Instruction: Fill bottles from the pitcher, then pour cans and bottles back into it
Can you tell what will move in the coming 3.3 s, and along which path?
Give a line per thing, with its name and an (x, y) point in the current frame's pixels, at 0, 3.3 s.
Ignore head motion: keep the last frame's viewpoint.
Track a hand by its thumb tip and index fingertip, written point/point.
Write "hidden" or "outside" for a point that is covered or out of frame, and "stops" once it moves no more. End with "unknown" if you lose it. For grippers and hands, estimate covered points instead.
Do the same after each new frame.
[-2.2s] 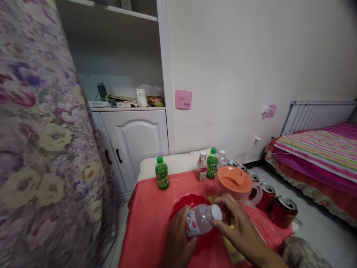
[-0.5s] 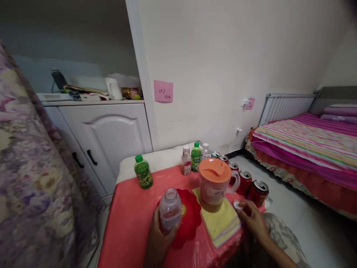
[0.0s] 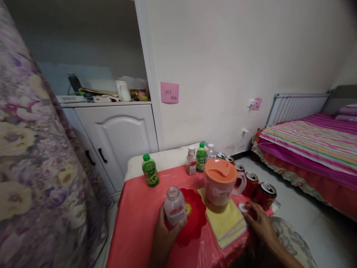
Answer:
white bottle cap: (243, 207) (234, 225)
clear pitcher with orange lid: (219, 184) (212, 192)
left hand: (183, 218)/(173, 205) (182, 230)/(175, 203)
right hand: (245, 212)/(244, 208) (214, 164)/(225, 172)

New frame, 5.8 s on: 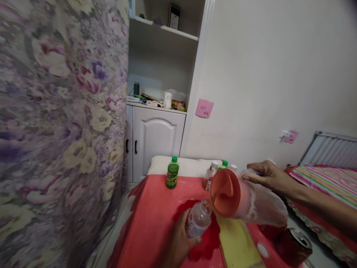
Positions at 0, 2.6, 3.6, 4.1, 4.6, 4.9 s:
clear pitcher with orange lid: (247, 200) (249, 198) (248, 199) (247, 199) (245, 202) (238, 204)

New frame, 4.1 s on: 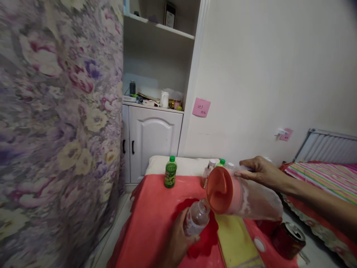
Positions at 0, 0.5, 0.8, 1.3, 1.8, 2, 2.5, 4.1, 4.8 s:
clear plastic bottle with white label: (197, 218) (196, 217) (194, 217) (192, 213) (192, 212) (192, 212) (191, 211) (195, 215) (198, 217)
white bottle cap: (260, 244) (260, 244) (260, 244) (260, 244) (260, 244) (260, 244) (260, 244) (221, 216) (209, 200)
clear pitcher with orange lid: (244, 196) (241, 199) (235, 201) (236, 199) (237, 201) (237, 202) (239, 202) stops
left hand: (196, 239)/(192, 208) (196, 237)/(192, 207) (198, 234)/(193, 207) (197, 228)/(189, 207) (197, 226)/(187, 207) (197, 226)/(189, 208) (197, 225)/(187, 205) (199, 231)/(190, 208) (202, 235)/(196, 209)
right hand: (234, 174)/(248, 179) (235, 175)/(248, 181) (239, 176)/(250, 185) (259, 183)/(265, 198) unknown

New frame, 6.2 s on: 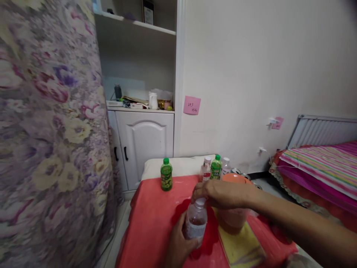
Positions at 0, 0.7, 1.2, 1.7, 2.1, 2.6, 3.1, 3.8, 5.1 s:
clear plastic bottle with white label: (196, 222) (195, 221) (195, 221) (195, 221) (195, 220) (194, 221) (195, 221) (195, 220) (195, 176)
white bottle cap: (200, 201) (197, 199) (198, 200) (198, 201) (198, 200) (198, 201) (199, 202) (200, 200) (196, 163)
left hand: (200, 241)/(195, 213) (201, 239)/(195, 210) (201, 239)/(195, 212) (199, 239)/(194, 211) (200, 238)/(195, 211) (197, 238)/(192, 210) (198, 237)/(192, 210) (198, 235)/(191, 209) (185, 225)/(180, 208)
right hand: (204, 204)/(196, 211) (194, 205)/(198, 195) (201, 212)/(197, 197) (201, 211)/(193, 195) (202, 209)/(192, 196) (201, 210)/(192, 201) (202, 214)/(193, 201) (203, 209)/(195, 201) (195, 169)/(195, 165)

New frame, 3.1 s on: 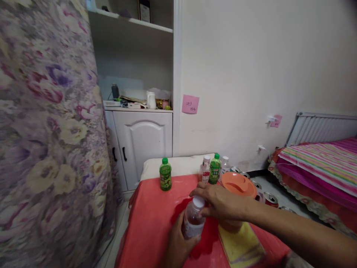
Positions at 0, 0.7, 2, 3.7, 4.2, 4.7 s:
clear plastic bottle with white label: (194, 221) (195, 219) (193, 175) (228, 169) (230, 168) (232, 169)
white bottle cap: (198, 202) (198, 200) (195, 163) (231, 163) (232, 163) (233, 165)
left hand: (197, 237)/(192, 210) (197, 234)/(191, 208) (185, 225)/(180, 207) unknown
right hand: (202, 214)/(192, 201) (202, 208)/(194, 201) (194, 168)/(194, 165) (233, 170)/(227, 164) (234, 172)/(228, 162) (200, 158)/(194, 152)

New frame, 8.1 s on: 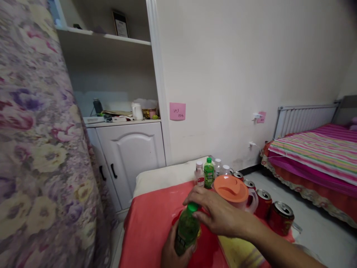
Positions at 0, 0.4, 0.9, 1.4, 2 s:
green bottle cap: (192, 207) (195, 209) (224, 256) (262, 229) (260, 229)
left hand: (190, 243)/(181, 220) (192, 243)/(184, 219) (193, 242)/(183, 221) (195, 236)/(183, 217) (195, 236)/(182, 219)
right hand: (195, 217)/(184, 208) (197, 215)/(186, 210) (226, 264)/(221, 255) (259, 232)/(257, 230) (260, 234)/(256, 224)

